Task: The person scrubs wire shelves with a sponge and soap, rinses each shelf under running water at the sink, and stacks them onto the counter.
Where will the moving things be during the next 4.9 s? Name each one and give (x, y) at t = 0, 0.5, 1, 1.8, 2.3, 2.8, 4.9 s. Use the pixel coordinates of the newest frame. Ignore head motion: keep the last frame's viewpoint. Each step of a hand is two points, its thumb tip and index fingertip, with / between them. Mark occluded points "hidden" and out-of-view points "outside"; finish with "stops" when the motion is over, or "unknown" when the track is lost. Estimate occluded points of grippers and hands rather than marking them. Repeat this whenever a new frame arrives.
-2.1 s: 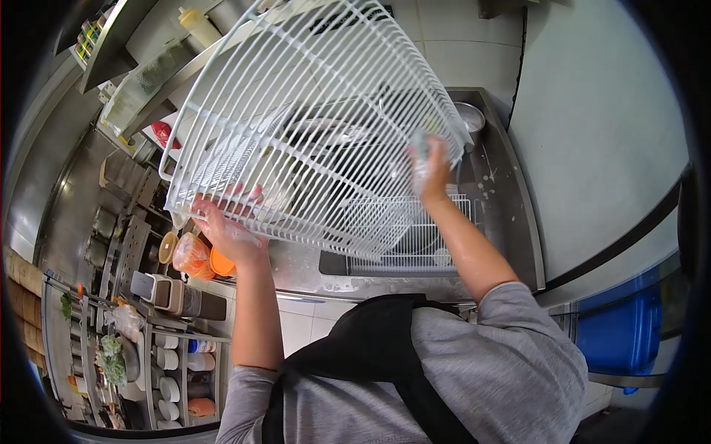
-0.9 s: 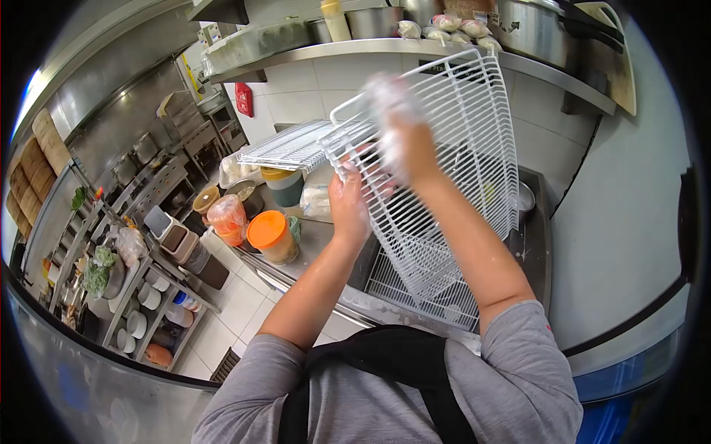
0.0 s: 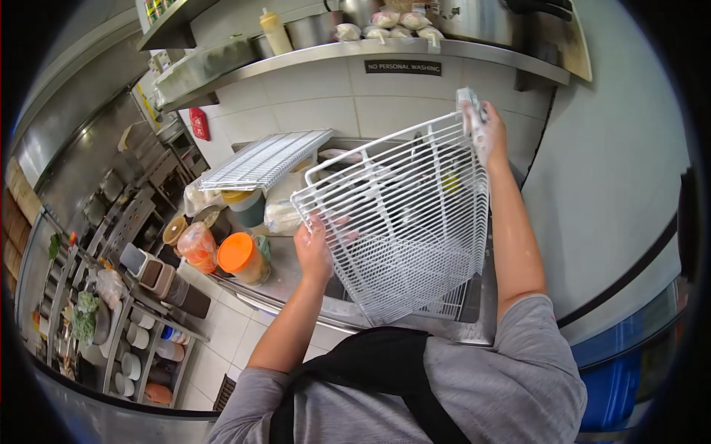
white wire shelf: (400, 211) (407, 221) (383, 229) (364, 207) (363, 220) (344, 230) (320, 247)
soapy green sponge: (471, 113) (472, 153) (395, 230) (340, 172) (402, 177) (406, 213) (398, 252)
left hand: (313, 216)/(327, 208) (319, 184)/(325, 188) (354, 204)/(350, 206) (327, 192)/(323, 156) (316, 217)/(309, 184) (293, 237)/(275, 207) (266, 262)/(247, 234)
right hand: (465, 100)/(476, 100) (458, 159)/(470, 145) (393, 236)/(399, 214) (331, 177)/(344, 144) (396, 171)/(400, 162) (410, 211)/(409, 203) (406, 242)/(402, 241)

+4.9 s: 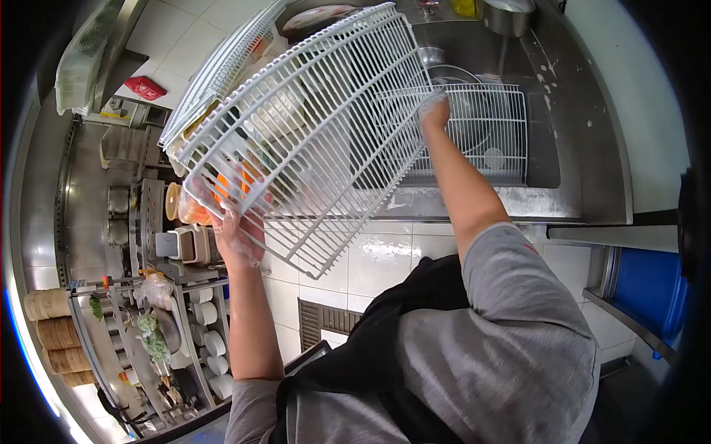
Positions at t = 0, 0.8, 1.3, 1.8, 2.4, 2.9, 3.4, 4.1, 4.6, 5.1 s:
white wire shelf: (311, 139) (311, 159) (314, 154) (333, 134) (348, 115) (392, 118) (408, 86) (462, 134) (470, 84) (441, 39)
soapy green sponge: (433, 103) (385, 170) (431, 126) (473, 104) (398, 5) (285, 54) (517, 2) (439, 56) outside hidden
left hand: (235, 209)/(202, 180) (233, 207)/(213, 185) (238, 212)/(220, 193) (242, 224)/(228, 203) (243, 198)/(243, 161) (297, 150)/(301, 143) (302, 111)/(297, 105) (456, 88)/(425, 76) (438, 91)/(407, 72) (327, 119)/(328, 116)
right hand: (439, 87)/(432, 87) (381, 173)/(374, 164) (431, 113)/(424, 113) (467, 89)/(456, 88) outside (291, 91)/(279, 47) outside (411, 61)/(430, 38) outside unknown

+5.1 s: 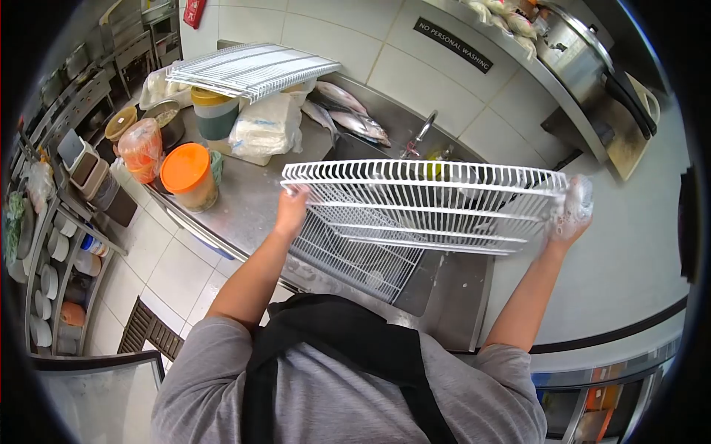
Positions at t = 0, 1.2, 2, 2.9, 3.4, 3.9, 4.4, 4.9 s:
white wire shelf: (422, 205) (362, 250) (397, 215) (394, 191) (386, 200) (381, 203) (389, 204) (401, 207)
soapy green sponge: (575, 200) (383, 217) (464, 173) (457, 180) stops
left hand: (308, 187)/(308, 185) (379, 223)/(379, 225) (411, 168)/(400, 171) (408, 163)/(401, 165) (407, 156)/(404, 156) (403, 164)/(401, 158) (416, 163)/(408, 162) (415, 171)/(407, 168)
right hand: (572, 181)/(571, 179) (381, 224)/(399, 202) (466, 168)/(474, 164) (411, 160)/(422, 149) (414, 146)/(412, 142) (410, 140)/(406, 145) (426, 160)/(422, 170) (437, 168)/(436, 170)

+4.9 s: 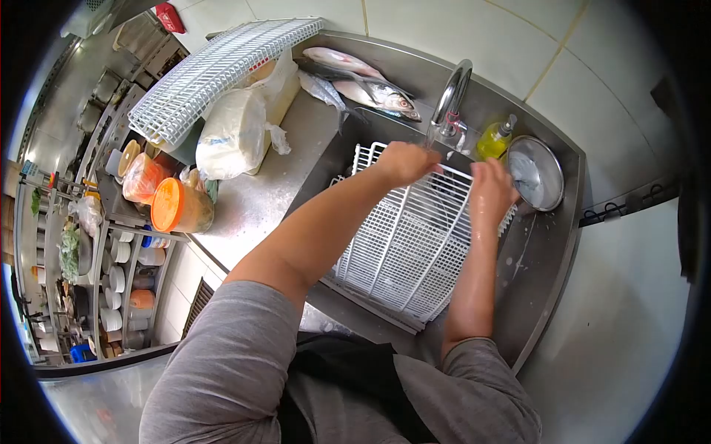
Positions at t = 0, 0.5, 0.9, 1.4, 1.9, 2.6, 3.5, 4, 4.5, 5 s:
white wire shelf: (413, 233) (410, 232) (405, 239) (403, 240) (408, 245) (400, 235) (371, 218) (344, 227) (306, 213) (300, 196)
left hand: (441, 171)/(432, 163) (408, 165)/(399, 155) (402, 161)/(402, 156) (399, 162)/(396, 161) (429, 175)/(426, 162) (411, 171)/(394, 167) (336, 160)/(341, 171) (284, 203)/(294, 205) (248, 188)/(261, 180) (192, 173)/(208, 159)
right hand: (479, 166)/(481, 166) (464, 165)/(472, 184) (410, 138)/(401, 138) (409, 135)/(398, 140) (414, 122)/(400, 120) (421, 180)/(440, 184) (413, 133)/(429, 103) (399, 140)/(395, 143) (414, 130)/(401, 135) (413, 135)/(406, 146)

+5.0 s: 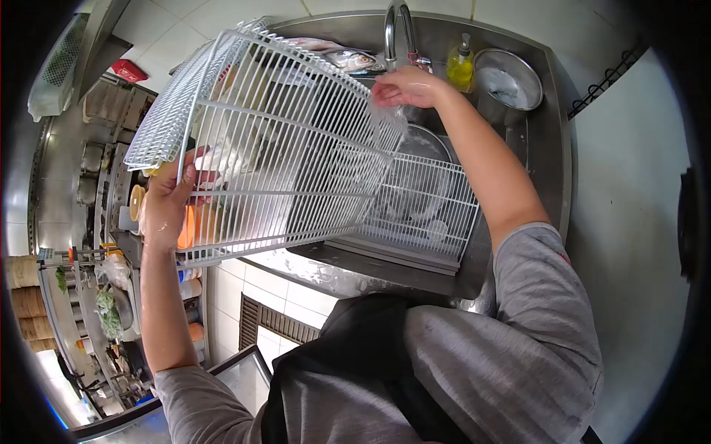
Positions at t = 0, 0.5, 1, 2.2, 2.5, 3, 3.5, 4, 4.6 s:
white wire shelf: (289, 155) (310, 176) (288, 179) (422, 153) (461, 165) (476, 178) (497, 175) (462, 152) (441, 159)
left hand: (192, 165)/(202, 152) (218, 213)/(221, 197) (209, 249)/(205, 227) (338, 151)/(342, 160) (377, 120)/(387, 131) (413, 97)/(417, 100) (405, 108)/(406, 105) (371, 54)/(390, 62) (390, 43)/(404, 51)
right hand: (375, 78)/(373, 90) (368, 72)/(366, 81) (393, 108)/(405, 93) (559, 133)/(551, 152) (571, 226)/(554, 227) (556, 329)/(547, 300) (553, 354)/(545, 322) (525, 316)/(511, 293) (466, 231)/(472, 224)

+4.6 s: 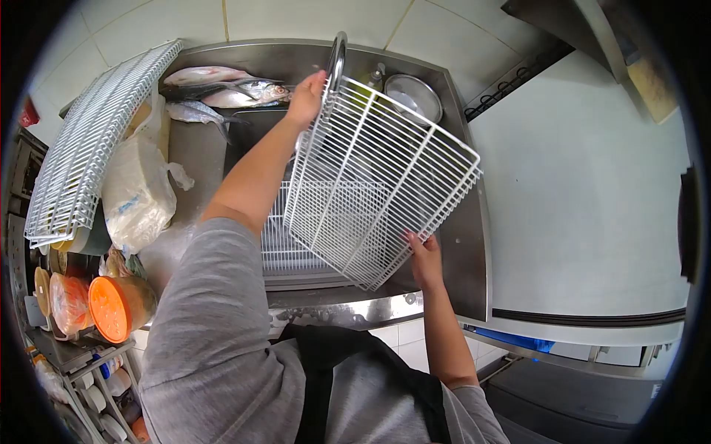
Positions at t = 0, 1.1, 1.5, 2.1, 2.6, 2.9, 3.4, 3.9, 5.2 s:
white wire shelf: (378, 180) (373, 182) (385, 173) (419, 168) (357, 176) (317, 193) (235, 233) (234, 265) (263, 193)
left hand: (321, 74)/(329, 81) (324, 106)/(330, 112) (329, 136)/(331, 145) (299, 141)/(313, 146) (231, 133)/(244, 139) (204, 170)/(206, 149) (117, 321)/(101, 276) (126, 305)/(107, 267) (259, 274)/(243, 252)
right hand: (411, 234)/(413, 228) (416, 233)/(421, 226) (431, 230)/(433, 227) (461, 239)/(463, 234) (471, 232)/(460, 220) (428, 221)/(415, 212) (342, 166)/(345, 160) (289, 116)/(279, 121) (311, 68)/(297, 82)

